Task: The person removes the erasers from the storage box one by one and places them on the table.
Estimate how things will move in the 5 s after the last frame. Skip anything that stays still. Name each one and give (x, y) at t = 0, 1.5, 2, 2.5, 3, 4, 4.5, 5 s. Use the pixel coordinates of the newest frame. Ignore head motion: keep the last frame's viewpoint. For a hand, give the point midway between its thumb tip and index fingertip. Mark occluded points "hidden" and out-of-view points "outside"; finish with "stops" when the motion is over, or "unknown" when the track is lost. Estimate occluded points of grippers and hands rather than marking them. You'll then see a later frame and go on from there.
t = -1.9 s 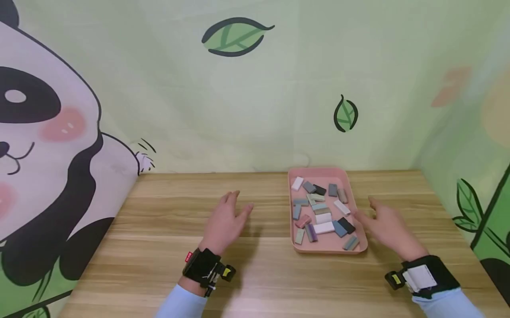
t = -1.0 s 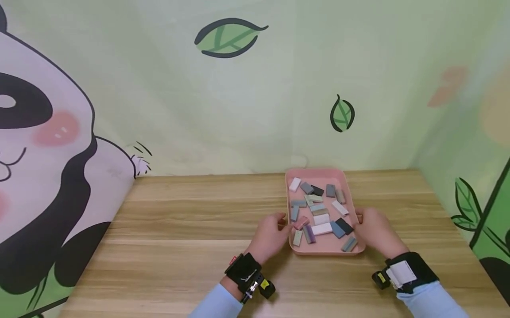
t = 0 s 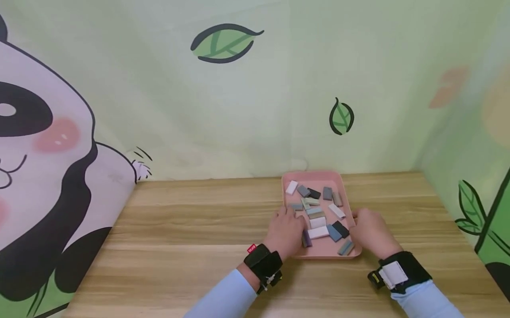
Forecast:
pink eraser: hidden (267, 194) hidden hidden hidden (257, 206) stops
pale green eraser: (293, 244) (293, 244) (293, 244) (293, 244) (293, 244) hidden hidden (278, 211)
left hand: (294, 225) (268, 191) (257, 195) (256, 198) (274, 198) (297, 238) (297, 239) (280, 209)

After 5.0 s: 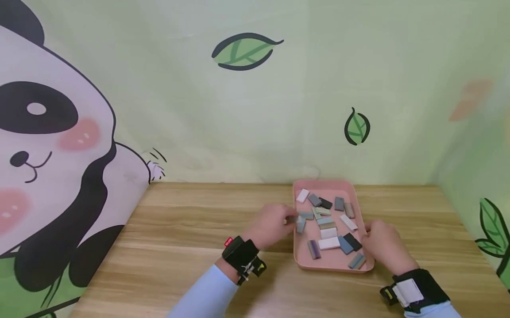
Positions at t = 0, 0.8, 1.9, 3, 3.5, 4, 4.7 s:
pale green eraser: (290, 218) (257, 208) hidden (256, 212) stops
purple and grey eraser: (314, 249) (314, 249) (314, 249) (316, 251) (317, 254) (315, 251) (262, 192)
left hand: (291, 216) (253, 201) (258, 200) (312, 244) (310, 248) (309, 245) (262, 191)

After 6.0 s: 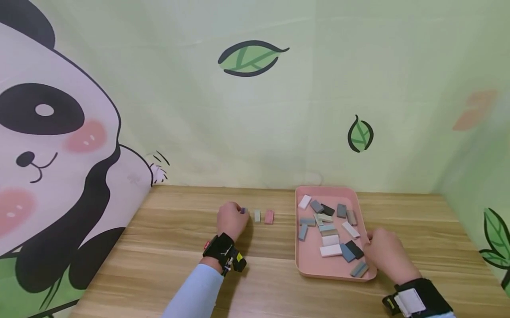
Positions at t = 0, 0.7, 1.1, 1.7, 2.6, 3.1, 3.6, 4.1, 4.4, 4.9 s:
long white eraser: (331, 250) (331, 250) (331, 250) (331, 250) (335, 250) (334, 249) (286, 208) (233, 199) (229, 207) (232, 210)
left hand: (243, 208) (243, 207) (261, 193) (312, 224) (322, 243) (319, 243) (280, 207) (233, 200) (229, 208) (232, 211)

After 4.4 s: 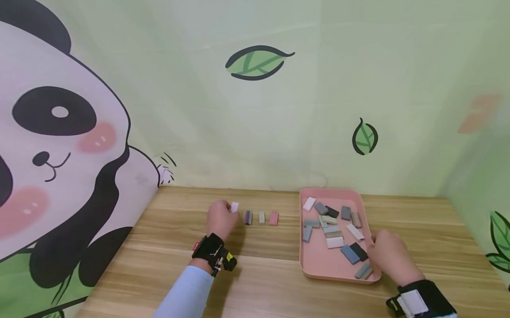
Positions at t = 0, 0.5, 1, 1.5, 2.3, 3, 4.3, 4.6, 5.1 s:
short white eraser: (335, 242) (335, 242) (335, 242) (335, 242) (335, 242) (339, 241) (337, 239) (308, 213) (237, 192)
left hand: (234, 209) (236, 212) (237, 213) (236, 213) (294, 204) (326, 233) (326, 234) (300, 210) (236, 191)

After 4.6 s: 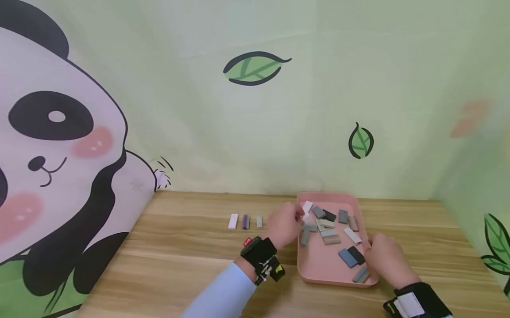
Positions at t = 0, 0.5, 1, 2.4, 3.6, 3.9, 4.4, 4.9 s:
short white eraser: (305, 216) (235, 196) (222, 214) (221, 219) stops
left hand: (297, 213) (234, 195) (221, 211) (218, 217) (290, 210) (309, 225) (313, 230) (308, 224)

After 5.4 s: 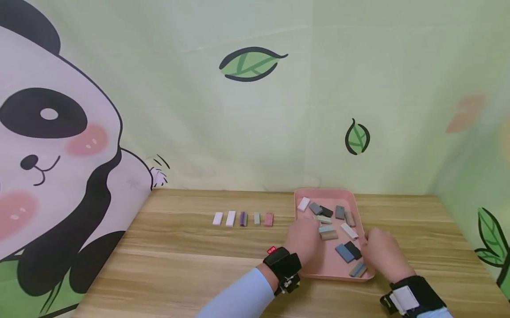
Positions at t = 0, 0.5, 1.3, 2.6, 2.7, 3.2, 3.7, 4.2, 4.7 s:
light blue eraser: hidden (274, 214) (269, 235) stops
left hand: (308, 226) (272, 208) (267, 225) (263, 223) (264, 217) (306, 208) (334, 238) (344, 252) (336, 254)

